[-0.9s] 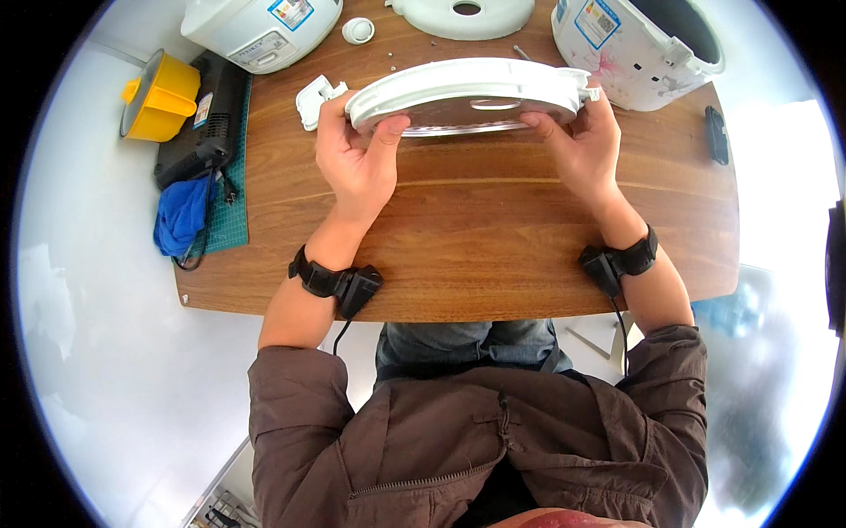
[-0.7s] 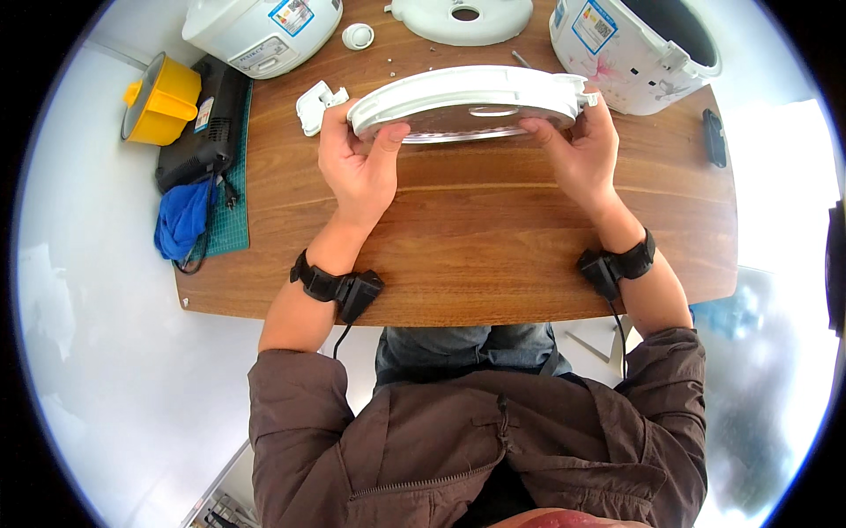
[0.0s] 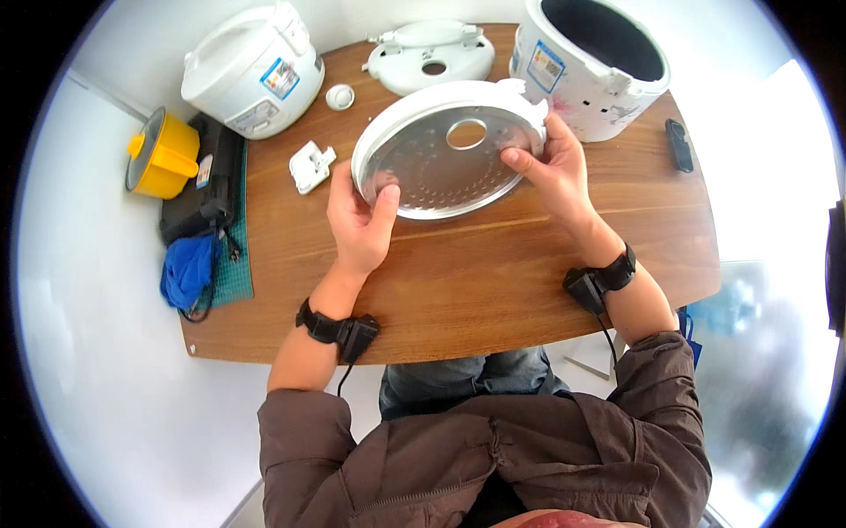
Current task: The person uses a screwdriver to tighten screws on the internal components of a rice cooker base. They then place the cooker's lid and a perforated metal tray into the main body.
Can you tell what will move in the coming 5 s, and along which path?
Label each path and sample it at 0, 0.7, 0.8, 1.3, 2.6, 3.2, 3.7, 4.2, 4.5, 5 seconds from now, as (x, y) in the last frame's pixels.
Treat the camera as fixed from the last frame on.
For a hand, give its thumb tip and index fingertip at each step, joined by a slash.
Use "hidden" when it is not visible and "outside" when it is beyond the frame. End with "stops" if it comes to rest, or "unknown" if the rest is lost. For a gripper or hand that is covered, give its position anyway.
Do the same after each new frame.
round perforated inner lid with white rim: (449, 149) (464, 119) (462, 131) (441, 160) (611, 16) (608, 32) stops
left hand: (392, 187)/(375, 161) (389, 161)/(397, 141) (366, 152)/(401, 138) (390, 177)/(401, 147) outside outside outside outside (432, 49)/(427, 43) (432, 49)/(428, 32)
right hand: (501, 151)/(509, 123) (510, 144)/(527, 137) (516, 163)/(528, 154) (499, 201)/(486, 194) (650, 82)/(647, 56) (647, 93)/(640, 71) (642, 90)/(627, 62) (650, 96)/(651, 59) (690, 139)/(697, 115) (651, 171)/(651, 158)

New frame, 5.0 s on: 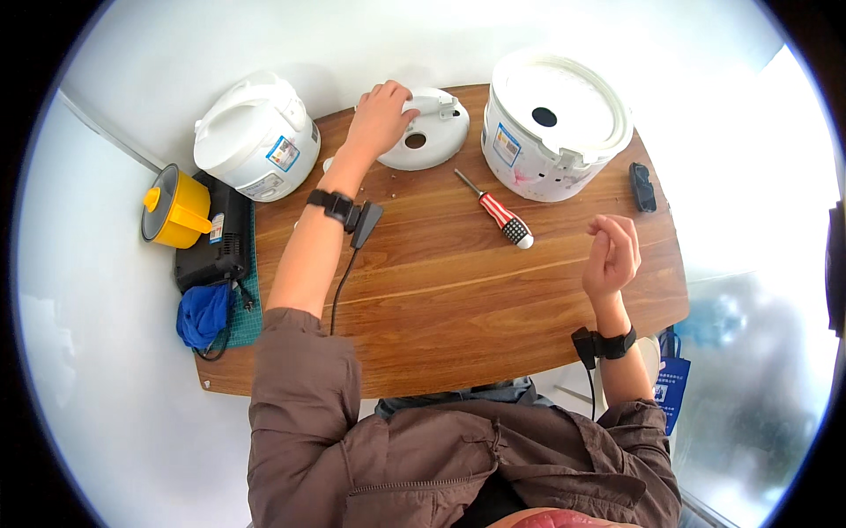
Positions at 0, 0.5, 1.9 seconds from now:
left hand: (412, 118)/(408, 101) (423, 170)/(428, 149) (431, 175)/(431, 159)
right hand: (601, 225)/(599, 215) (538, 230)/(531, 223) (537, 225)/(530, 219)

